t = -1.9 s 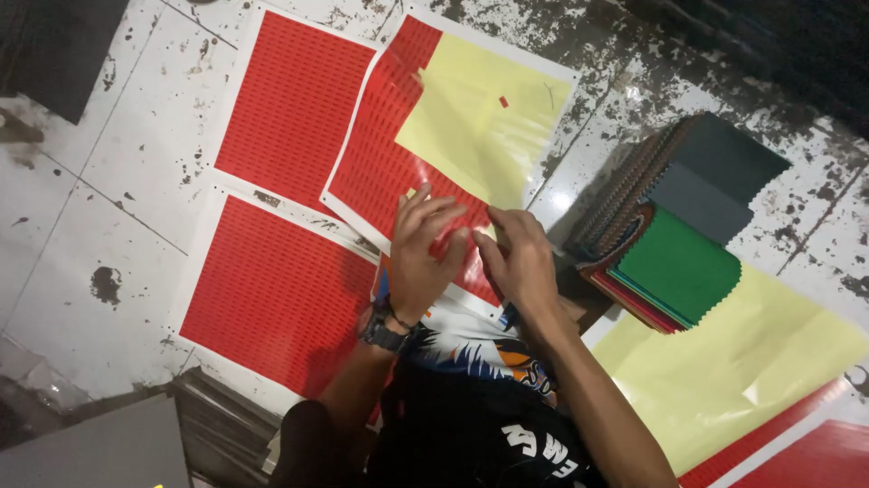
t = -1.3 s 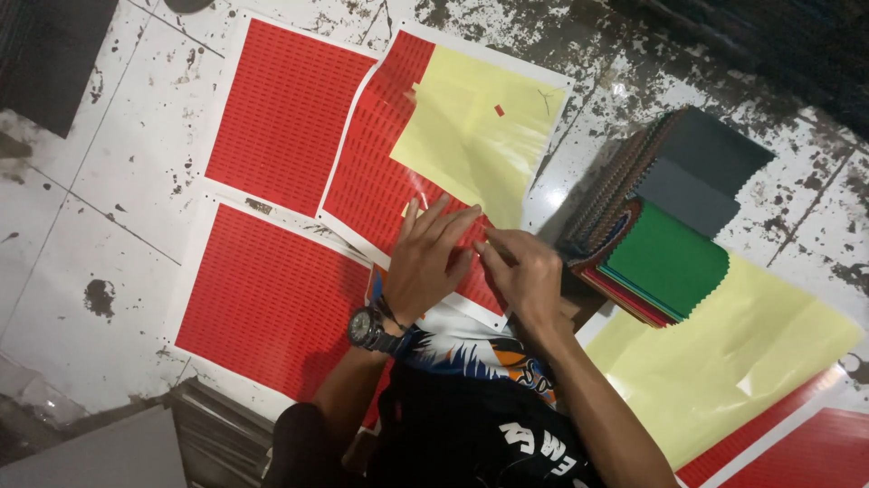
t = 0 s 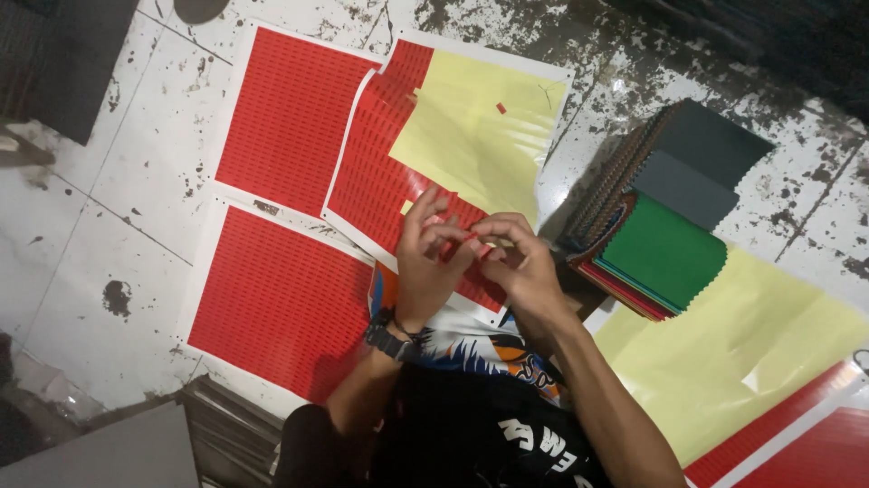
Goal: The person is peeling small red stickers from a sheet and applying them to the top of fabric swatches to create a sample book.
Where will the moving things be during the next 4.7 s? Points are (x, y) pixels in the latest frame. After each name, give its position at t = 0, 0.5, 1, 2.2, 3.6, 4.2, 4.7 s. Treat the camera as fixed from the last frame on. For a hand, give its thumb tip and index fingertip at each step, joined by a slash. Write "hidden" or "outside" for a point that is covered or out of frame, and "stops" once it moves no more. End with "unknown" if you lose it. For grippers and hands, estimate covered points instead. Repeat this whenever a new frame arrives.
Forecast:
half-peeled red and yellow sticker sheet: (444, 172) (444, 177) (442, 176) (442, 166) (443, 172) (477, 194) (477, 194)
left hand: (473, 241)/(430, 187) (459, 228)/(432, 185) (460, 235)/(463, 188) (420, 203)/(388, 168) (450, 228)/(444, 162) (456, 174)/(455, 130) (739, 199)/(766, 221)
right hand: (478, 268)/(473, 233) (464, 243)/(479, 222) (472, 239)/(473, 231) (456, 251)/(465, 238) (461, 231)/(469, 218) (473, 282)/(492, 267) (767, 236)/(788, 216)

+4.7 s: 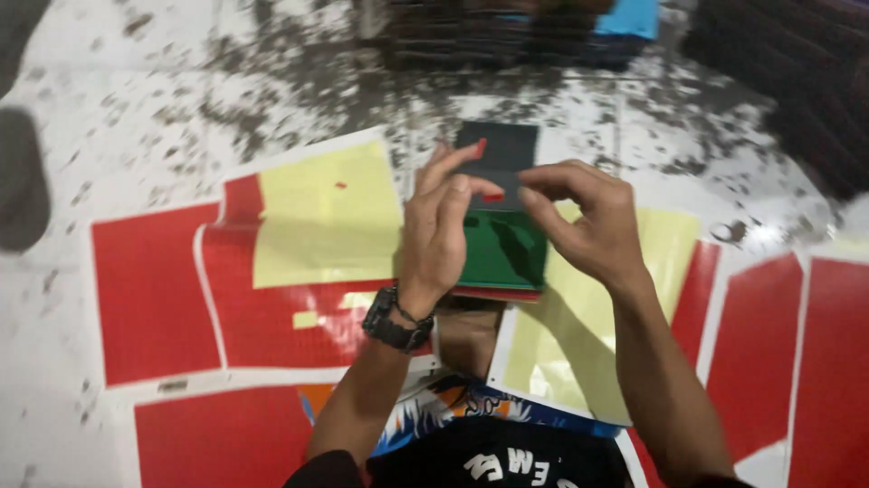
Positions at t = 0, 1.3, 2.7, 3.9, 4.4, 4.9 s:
small red sticker: (493, 197) (489, 137) hidden hidden hidden hidden
left hand: (464, 183)/(504, 188) (471, 154)/(474, 145) (453, 152)/(465, 105) (460, 153)/(462, 99) (448, 153)/(474, 135) (461, 153)/(482, 143)
right hand: (521, 197)/(524, 177) (502, 145)/(500, 145) (505, 138)/(505, 135) (495, 145)/(493, 146) (497, 144)/(493, 145) (515, 143)/(510, 124)

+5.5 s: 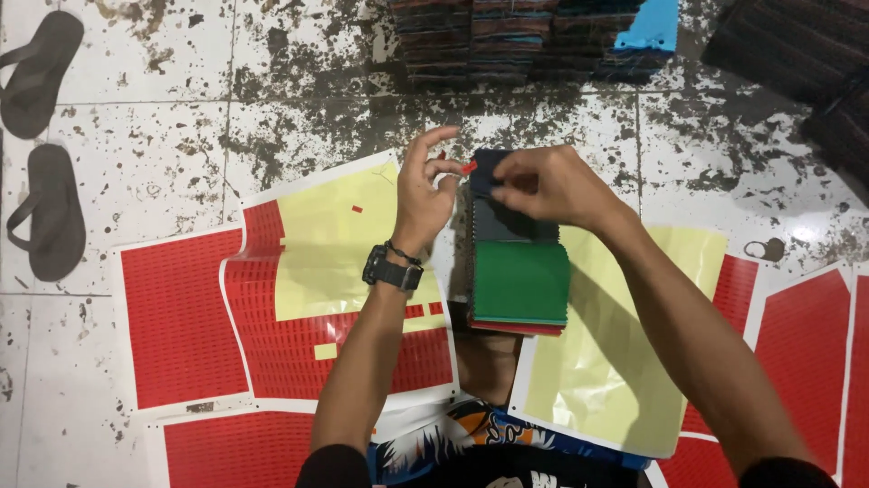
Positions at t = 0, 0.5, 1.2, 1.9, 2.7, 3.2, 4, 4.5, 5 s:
small red sticker: (468, 167) (489, 161) (482, 163) hidden hidden hidden hidden hidden hidden
small red sticker: hidden hidden hidden (467, 168) (486, 161) hidden hidden hidden hidden
left hand: (443, 183)/(455, 128) (445, 169)/(460, 126) (454, 175)/(477, 168) (452, 169)/(456, 115) (452, 173)/(472, 152) (454, 179)/(479, 168) (468, 146)/(473, 129) (441, 142)/(442, 131) (467, 140)/(467, 132)
right hand: (503, 199)/(500, 179) (508, 169)/(503, 169) (503, 168)/(510, 154) (500, 188)/(494, 173) (500, 170)/(499, 169) (498, 165)/(501, 164) (494, 209)/(488, 196) (498, 193)/(496, 190) (490, 198)/(486, 195)

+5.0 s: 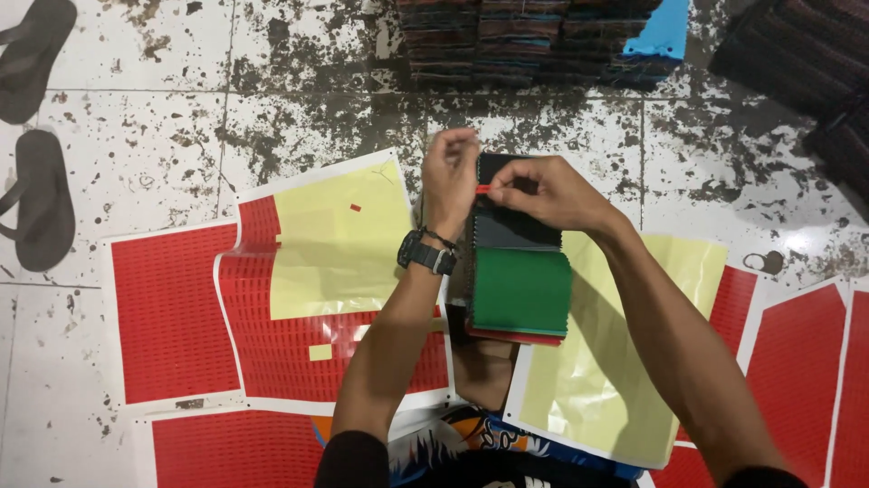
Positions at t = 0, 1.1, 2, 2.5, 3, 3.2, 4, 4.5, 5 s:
small red sticker: (483, 188) (490, 160) hidden hidden hidden hidden hidden hidden hidden
left hand: (475, 141)/(475, 133) (475, 184)/(486, 167) (492, 134)/(508, 120) (481, 175)/(479, 164) (476, 177)/(490, 164) (478, 177)/(485, 166) (487, 192)/(495, 187) (491, 184)/(494, 188) (483, 211)/(492, 162)
right hand: (497, 200)/(493, 196) (506, 168)/(513, 162) (504, 205)/(497, 199) (511, 168)/(506, 169) (501, 166)/(505, 165) (521, 160)/(526, 141) (533, 206)/(537, 185) (556, 250)/(500, 164) (546, 174)/(521, 123)

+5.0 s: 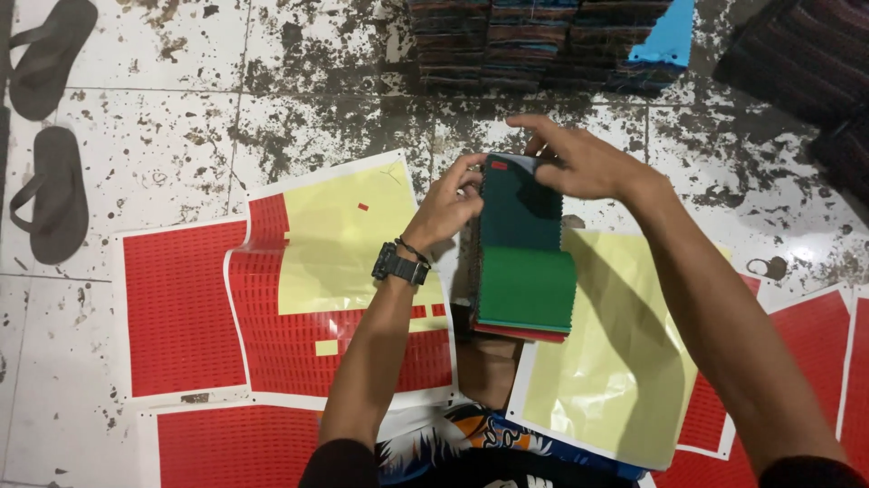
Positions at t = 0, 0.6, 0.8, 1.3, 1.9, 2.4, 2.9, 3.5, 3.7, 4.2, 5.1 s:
multicolored fabric swatch book: (523, 249) (523, 236) (521, 233) (521, 240) (532, 235) (520, 212) (514, 214) (505, 219) (505, 220) (507, 221) (559, 192)
left hand: (479, 209)/(489, 162) (498, 178)/(485, 155) (490, 176)/(492, 157) (492, 175)/(493, 159) (497, 171)/(496, 144) (482, 164)/(485, 128) (494, 144)/(479, 133) (494, 194)/(475, 133) (492, 200)/(473, 131) (493, 175)/(471, 119) (540, 235)/(508, 168)
right hand: (542, 173)/(518, 123) (593, 255)/(598, 234) (544, 304)/(561, 268) (552, 305)/(544, 308) (597, 248)/(564, 259) (619, 163)/(565, 150) (546, 222)/(531, 198) (513, 195)/(526, 154) (524, 208)/(543, 154) (526, 171)/(530, 153) (619, 119)/(615, 123)

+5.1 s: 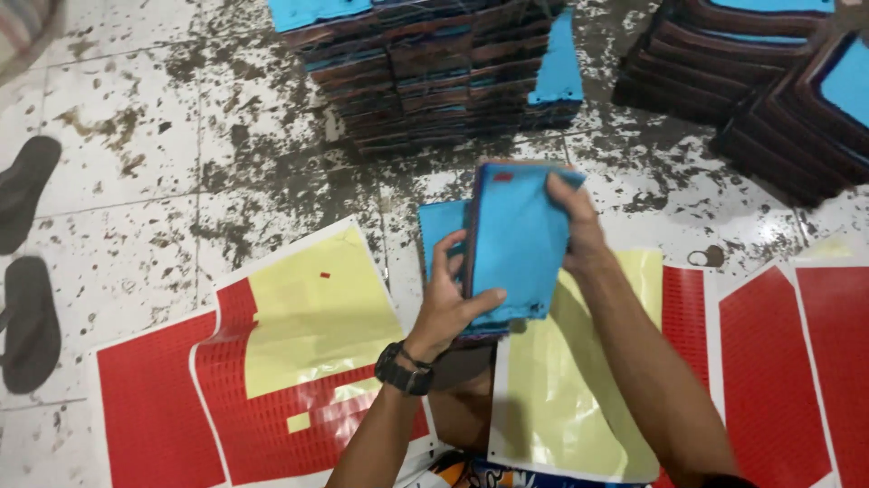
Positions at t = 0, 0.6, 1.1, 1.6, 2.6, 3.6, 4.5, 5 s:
multicolored fabric swatch book: (517, 244) (586, 101) (558, 47) (549, 48) (559, 101) stops
mostly peeled yellow sticker sheet with red strip: (602, 363) (602, 363) (602, 363) (602, 363) (602, 363) (602, 363) (569, 340) (553, 321)
left hand: (505, 292)/(466, 232) (575, 146)/(563, 146) (562, 72)/(524, 116) (552, 89)/(532, 119) (463, 220)/(465, 202) (413, 284)/(396, 264) (663, 465)/(684, 429) (625, 441)/(647, 387)
right hand: (551, 177)/(549, 179) (626, 8)/(606, 18) unknown

